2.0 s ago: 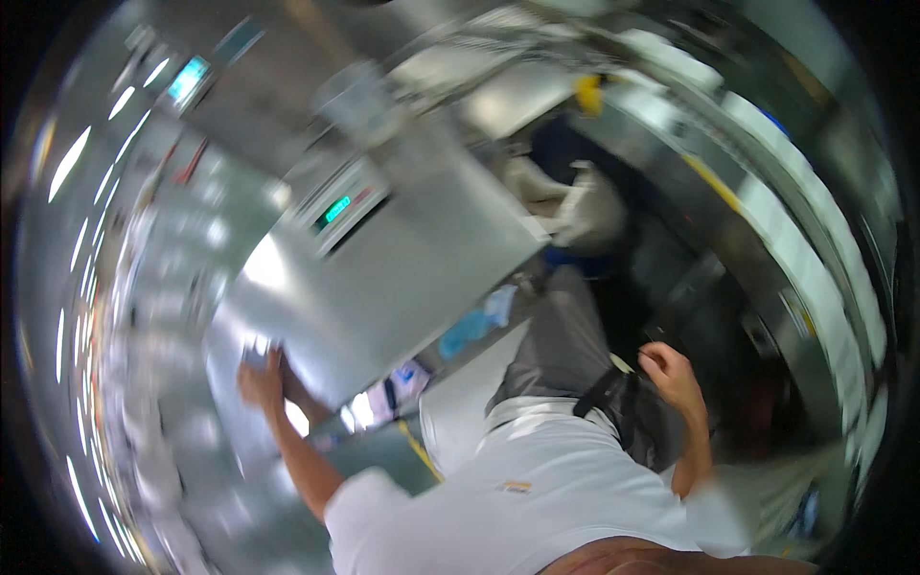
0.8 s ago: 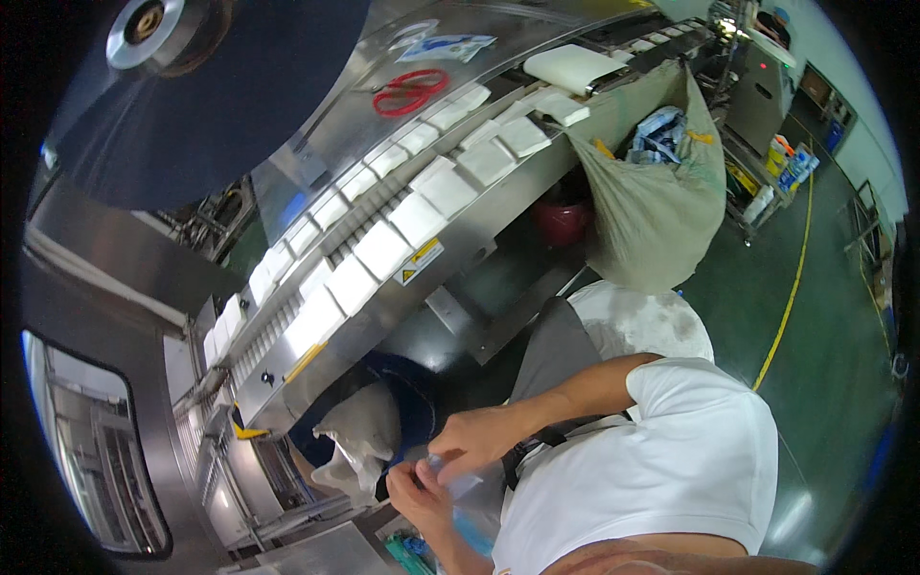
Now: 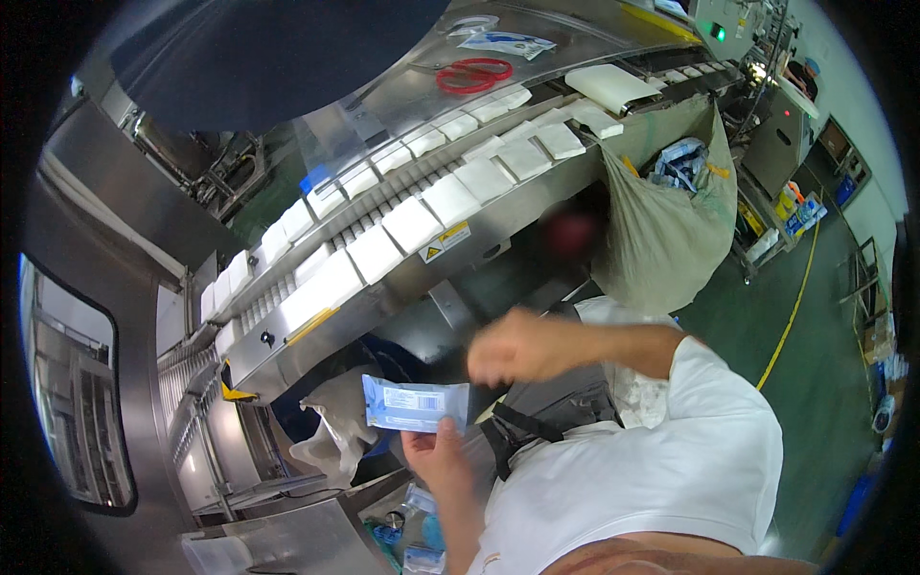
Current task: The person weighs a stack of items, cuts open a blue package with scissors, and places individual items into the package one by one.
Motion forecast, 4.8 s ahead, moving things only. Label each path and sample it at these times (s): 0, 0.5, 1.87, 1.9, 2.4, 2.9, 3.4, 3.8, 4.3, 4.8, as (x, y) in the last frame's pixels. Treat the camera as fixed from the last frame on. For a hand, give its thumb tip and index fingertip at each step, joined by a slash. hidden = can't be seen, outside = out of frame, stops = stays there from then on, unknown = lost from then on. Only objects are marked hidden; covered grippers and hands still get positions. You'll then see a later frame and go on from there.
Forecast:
red-handled scissors: (471, 75) (472, 74) (564, 339) (573, 312) (481, 79) stops
blue wipes packet: (415, 405) (445, 403) (392, 380) (395, 382) (454, 385) (470, 373) (490, 397) (447, 386) (468, 393) (490, 393)
folded white wipes stack: hidden hidden hidden hidden hidden hidden hidden (437, 363) (469, 379) (495, 375)
left hand: (447, 418)/(423, 403) (479, 427)/(437, 401) (436, 395)/(400, 379) (434, 398)/(400, 381) (482, 414)/(454, 390) (468, 403)/(475, 389) (478, 378)/(480, 379) (389, 355)/(406, 352) (413, 364)/(427, 361) (441, 359)/(454, 365)
right hand: (483, 366)/(480, 363) (458, 79)/(479, 62) (571, 358)/(567, 335) (581, 331)/(576, 305) (483, 74)/(495, 57) (518, 389)/(514, 376) (510, 388)/(515, 368) (522, 416)/(525, 405) (547, 289)/(546, 279) (622, 174)/(622, 167)

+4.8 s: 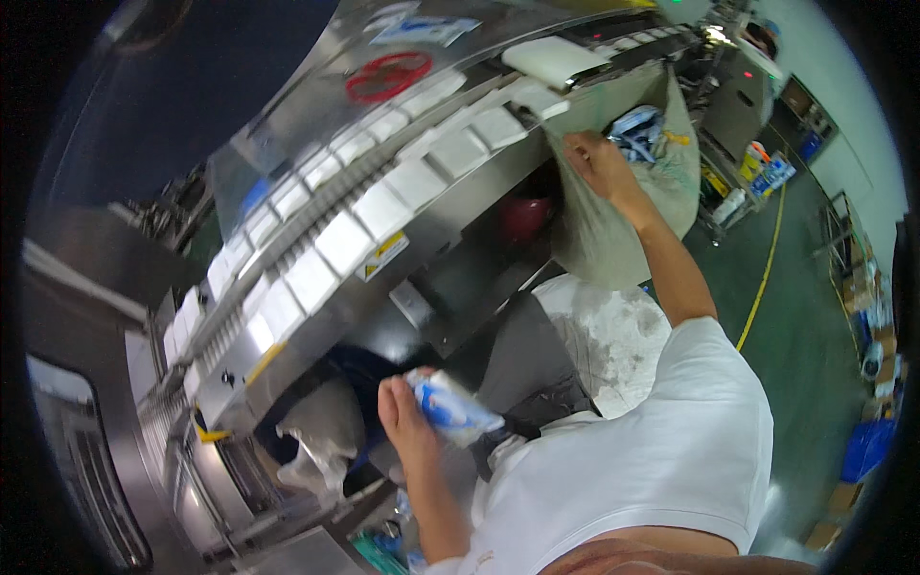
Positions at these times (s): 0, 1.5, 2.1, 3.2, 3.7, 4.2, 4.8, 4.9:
blue wipes packet: (451, 407) (461, 369) (452, 411) (436, 441) (435, 464) (463, 384) (639, 118) (621, 130)
folded white wipes stack: (454, 388) (467, 339) (474, 356) (478, 214) hidden hidden hidden hidden
left hand: (396, 378)/(411, 381) (404, 356)/(414, 362) (461, 362)/(436, 317) (436, 386)/(427, 365) (410, 415)/(411, 411) (431, 334)/(417, 326) (440, 373)/(423, 361) (423, 408)/(409, 398)
right hand: (577, 156)/(576, 147) (479, 348)/(480, 333) (478, 315)/(471, 345) (508, 188)/(494, 194) (497, 52)/(495, 57) (524, 173)/(510, 164) (623, 119)/(627, 132) (621, 118)/(627, 125)

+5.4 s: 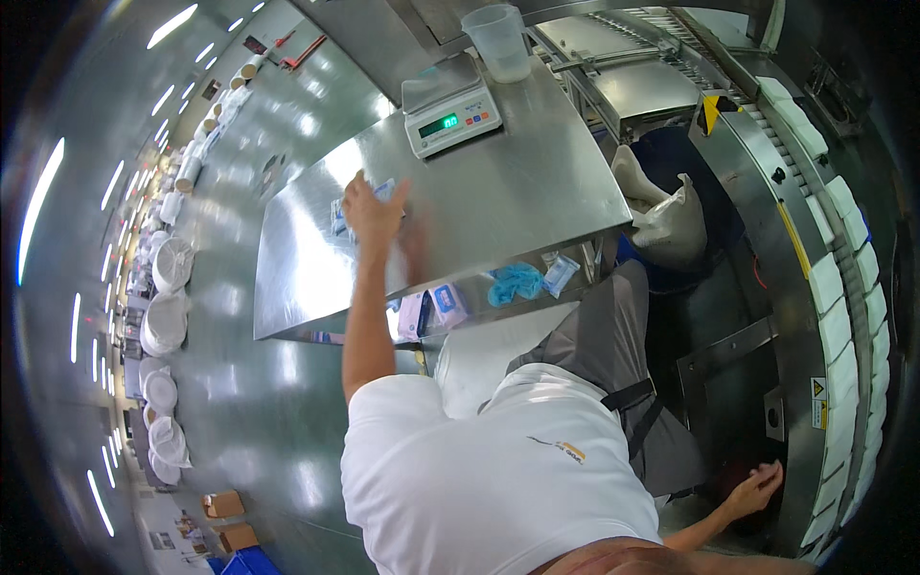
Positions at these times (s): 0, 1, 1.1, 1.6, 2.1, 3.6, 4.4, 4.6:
red-handled scissors: hidden hidden hidden hidden hidden (774, 549) (697, 488) (751, 547)
blue wipes packet: (382, 194) hidden hidden (655, 346) (665, 366) (727, 331) (759, 360) (745, 343)
left hand: (408, 188)/(375, 176) (546, 211)/(533, 196) (572, 221)/(560, 203) (722, 365)/(697, 351) (722, 353)/(712, 348) (726, 390)/(751, 344) (747, 409)/(771, 364) (737, 393)/(757, 353)
right hand: (775, 469)/(778, 464) (682, 366)/(689, 363) (653, 355)/(665, 341) (668, 394)/(673, 392) (699, 397)/(695, 412) (756, 550)/(782, 534) (680, 488)/(696, 489) (740, 554)/(754, 553)

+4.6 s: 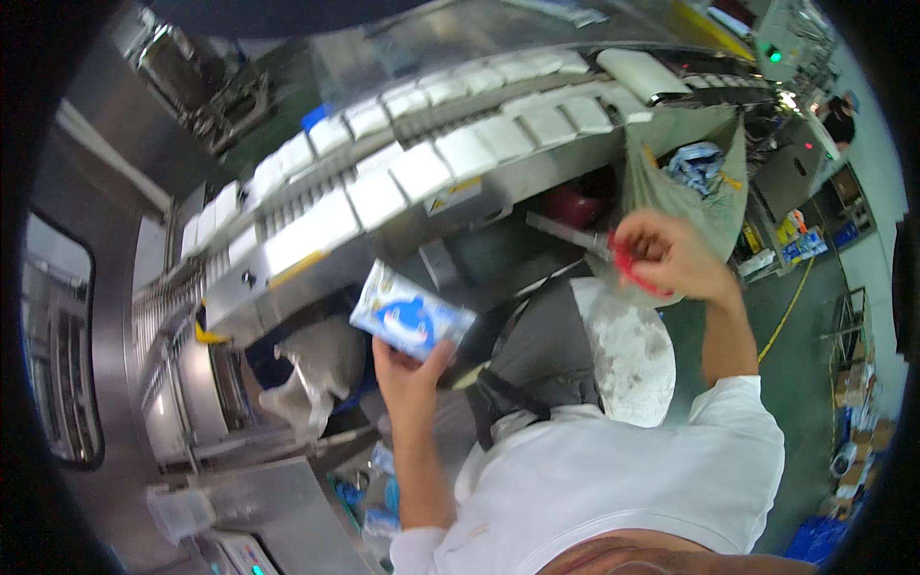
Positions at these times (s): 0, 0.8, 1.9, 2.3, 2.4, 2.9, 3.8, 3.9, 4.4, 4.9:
red-handled scissors: (620, 254) (518, 27) stops
blue wipes packet: (410, 315) (453, 318) (428, 333) (474, 346) (471, 344) (486, 360) (486, 385) (484, 381) (438, 412) (430, 393)
folded white wipes stack: hidden hidden (430, 309) (481, 319) (479, 321) (488, 297) (472, 305) (464, 302) (453, 136) (455, 124)
left hand: (450, 341)/(410, 316) (469, 348)/(458, 328) (364, 303)/(383, 302) (443, 312)/(446, 316) (436, 312)/(439, 317) (434, 308)/(445, 316) (474, 314)/(469, 304) (467, 313)/(462, 302) (417, 354)/(408, 343) (392, 354)/(391, 350)
right hand: (629, 265)/(628, 240) (526, 317)/(500, 287) (537, 367)/(536, 350) (484, 344)/(486, 314) (483, 334)/(486, 310) (516, 261)/(500, 272) (491, 309)/(490, 305) (487, 307)/(480, 299) (463, 126)/(459, 123) (483, 120)/(486, 124)

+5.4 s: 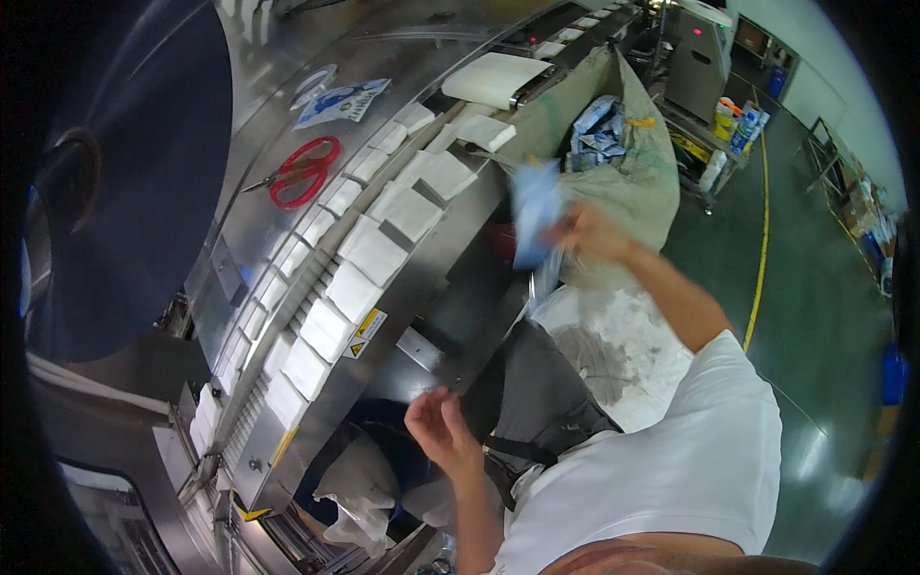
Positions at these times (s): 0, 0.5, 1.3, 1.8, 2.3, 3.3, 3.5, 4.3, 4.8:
red-handled scissors: (299, 172) (299, 172) (299, 172) (299, 172) (299, 172) (299, 172) (312, 156) (503, 399) (499, 424)
blue wipes packet: (536, 213) (582, 138) hidden hidden hidden hidden hidden hidden hidden
blue wipes packet: hidden hidden outside outside (456, 511) (383, 522) (400, 518) (309, 519) (318, 514)
left hand: (445, 403)/(429, 394) (403, 502)/(392, 500) outside outside (459, 499)/(444, 487) (451, 493)/(423, 484) (466, 491)/(440, 481) (394, 464)/(377, 459) (402, 459)/(382, 455)
right hand: (554, 235)/(553, 237) (565, 157)/(564, 141) (440, 318)/(428, 312) (425, 542)/(389, 535) (465, 491)/(463, 478) (371, 357)/(353, 336) (307, 156)/(317, 125) (517, 418)/(503, 397) (504, 451)/(502, 427)

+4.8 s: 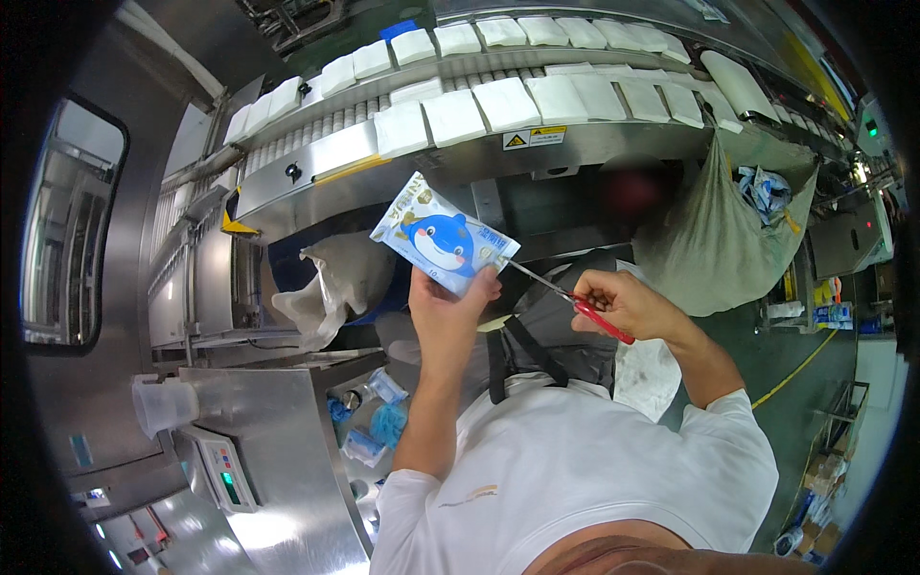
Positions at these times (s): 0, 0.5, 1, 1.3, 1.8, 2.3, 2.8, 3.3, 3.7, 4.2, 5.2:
red-handled scissors: (582, 305) (754, 57) (678, 9) outside stops
blue wipes packet: (443, 239) (445, 272) (473, 274) (514, 265) (532, 314) (478, 289) (504, 299) (520, 298) (511, 295) (518, 276) (569, 325)
folded white wipes stack: hidden hidden hidden hidden hidden (487, 270) (503, 270) (518, 270) (530, 269) (560, 236) (586, 242)
left hand: (490, 266)/(463, 250) (478, 300)/(461, 285) (498, 309)/(483, 292) (509, 303)/(511, 289) (512, 288)/(515, 295) (425, 247)/(442, 253) (463, 257)/(464, 265) (481, 249)/(487, 261) (473, 242)/(481, 252) (463, 238)/(471, 249) (572, 252)/(566, 251)
right hand: (574, 331)/(583, 309) (752, 63)/(761, 47) (600, 21)/outside (555, 312)/(549, 297) (543, 307)/(547, 298) (560, 331)/(561, 307) (518, 277)/(520, 267) (527, 275)/(529, 264) (541, 268)/(546, 260) (580, 232)/(578, 228) (559, 340)/(571, 339)

